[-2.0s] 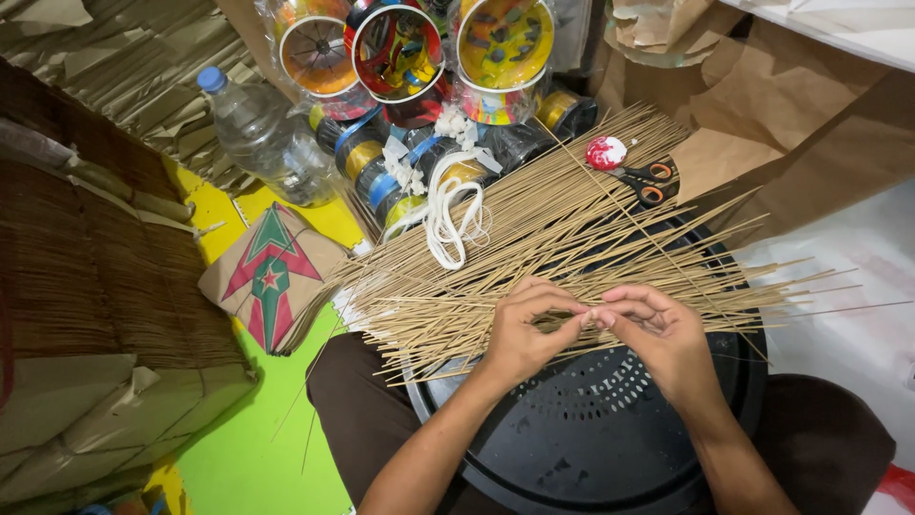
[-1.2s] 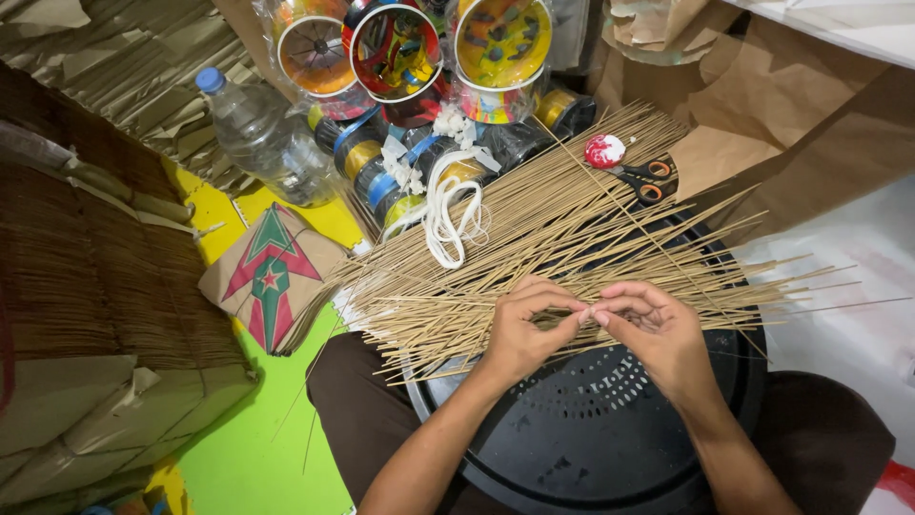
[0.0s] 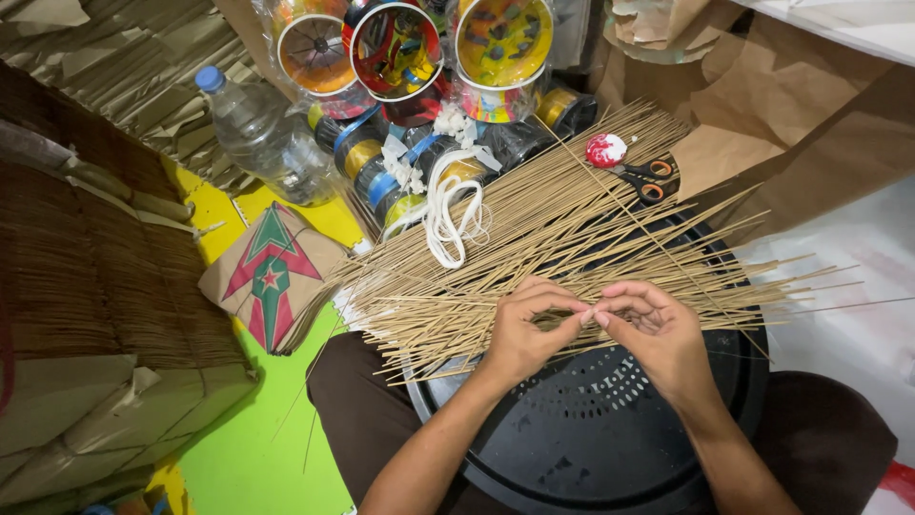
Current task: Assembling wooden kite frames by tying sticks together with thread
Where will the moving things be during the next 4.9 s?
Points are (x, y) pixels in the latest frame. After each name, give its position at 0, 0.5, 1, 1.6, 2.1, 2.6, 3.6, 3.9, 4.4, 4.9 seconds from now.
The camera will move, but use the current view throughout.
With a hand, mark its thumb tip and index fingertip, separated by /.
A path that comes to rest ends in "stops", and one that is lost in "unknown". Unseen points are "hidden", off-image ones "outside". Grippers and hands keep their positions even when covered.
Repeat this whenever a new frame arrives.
right hand: (595, 322)/(602, 289) (595, 322)/(602, 289) (594, 323)/(603, 290) (595, 321)/(603, 290) (594, 321)/(605, 290) (595, 321)/(606, 291) (590, 317)/(597, 311) (591, 316)/(595, 311) (589, 323)/(594, 314) (592, 325)/(621, 300)

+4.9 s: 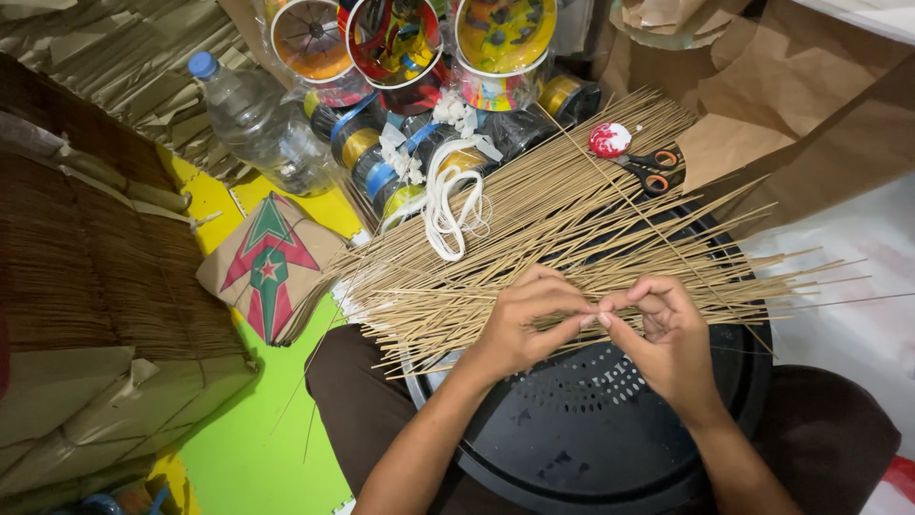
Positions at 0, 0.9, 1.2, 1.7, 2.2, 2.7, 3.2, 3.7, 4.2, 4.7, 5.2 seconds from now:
right hand: (596, 320)/(626, 295) (598, 332)/(630, 294) (598, 335)/(627, 294) (599, 337)/(622, 296) (596, 334)/(611, 302) (597, 337)/(612, 301) (599, 339)/(611, 300) (600, 338)/(615, 296) (595, 332)/(608, 300) (594, 334)/(606, 305) (595, 333)/(609, 296)

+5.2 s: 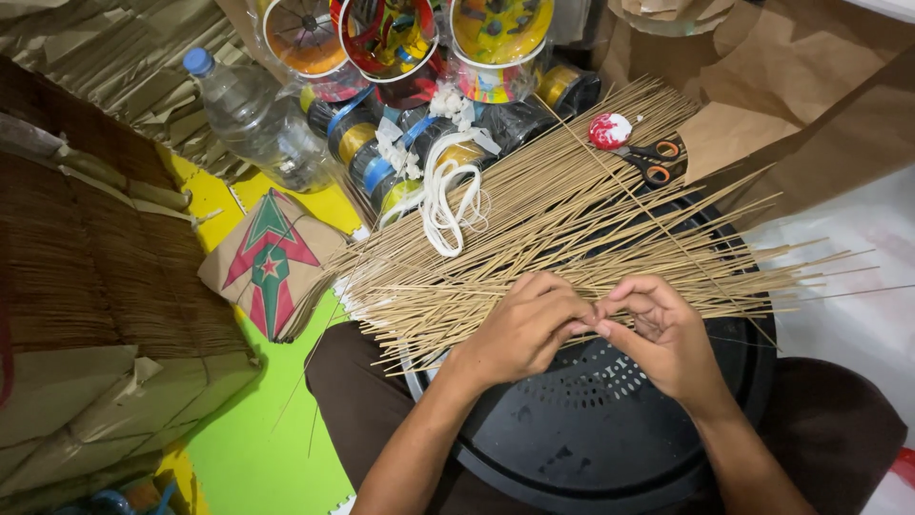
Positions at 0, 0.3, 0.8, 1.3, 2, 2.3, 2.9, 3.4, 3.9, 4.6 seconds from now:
thin bamboo stick: (615, 318) (614, 317) (613, 317) (615, 316) (615, 316) (616, 315) (617, 298) stops
short piece of white thread: hidden hidden hidden hidden hidden hidden (596, 340) (582, 354) (588, 354) (592, 342)
left hand: (585, 323)/(590, 319) (590, 322)/(590, 320) (583, 316)/(582, 317) (581, 315)/(580, 314) (579, 314)/(579, 314) (578, 313)/(579, 313) (608, 322)/(608, 313) (596, 320)/(599, 320) (594, 324)/(598, 327) (593, 328)/(582, 267)
right hand: (593, 329)/(608, 292) (596, 331)/(607, 293) (593, 330)/(595, 309) (591, 329)/(593, 322) (592, 329)/(595, 324) (592, 326)/(594, 319) (603, 311)/(611, 286) (647, 273)/(642, 255) (614, 300)/(608, 290) (620, 295)/(617, 287)

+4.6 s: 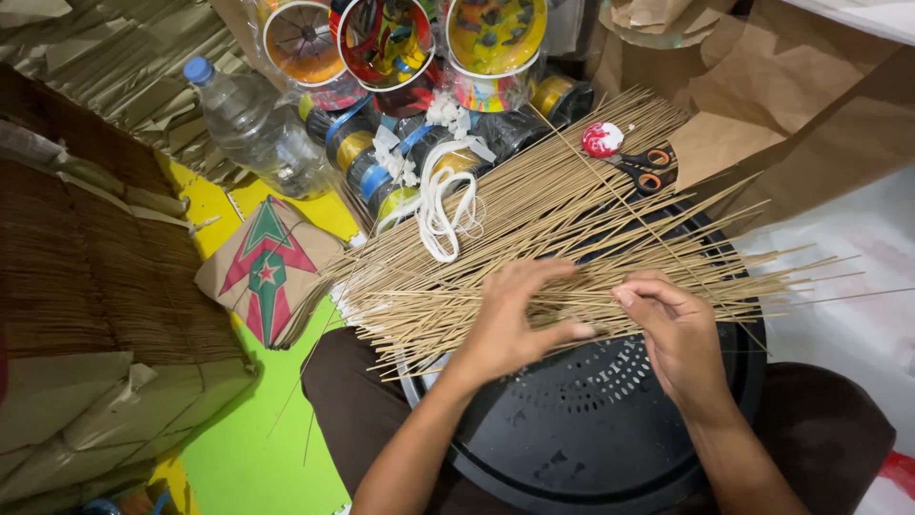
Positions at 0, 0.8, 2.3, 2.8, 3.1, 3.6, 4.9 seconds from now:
short piece of white thread: (589, 344) (593, 331) (577, 339) (587, 321) stops
left hand: (589, 329)/(578, 271) (590, 321)/(592, 320) (576, 319)/(579, 316) (578, 320)/(583, 319) (580, 316)/(589, 314) stops
right hand: (616, 297)/(613, 290) (605, 304)/(599, 303) (596, 312)/(592, 300) (596, 307)/(593, 309) (596, 305)/(596, 304) (592, 303)/(598, 286) (595, 305)/(603, 293)

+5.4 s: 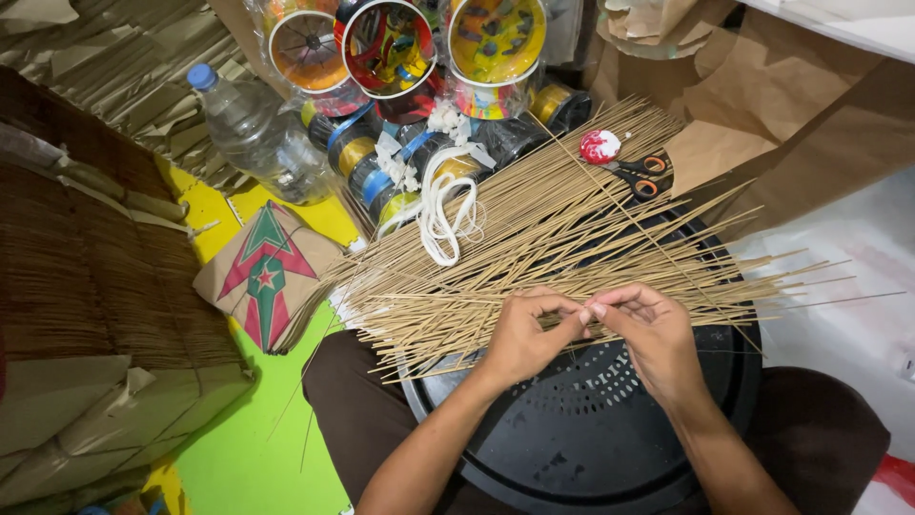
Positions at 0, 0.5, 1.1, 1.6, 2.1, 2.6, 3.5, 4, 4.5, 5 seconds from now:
short piece of white thread: (588, 320) (589, 329) (591, 333) (588, 336) (586, 341) (587, 345) (591, 348) stops

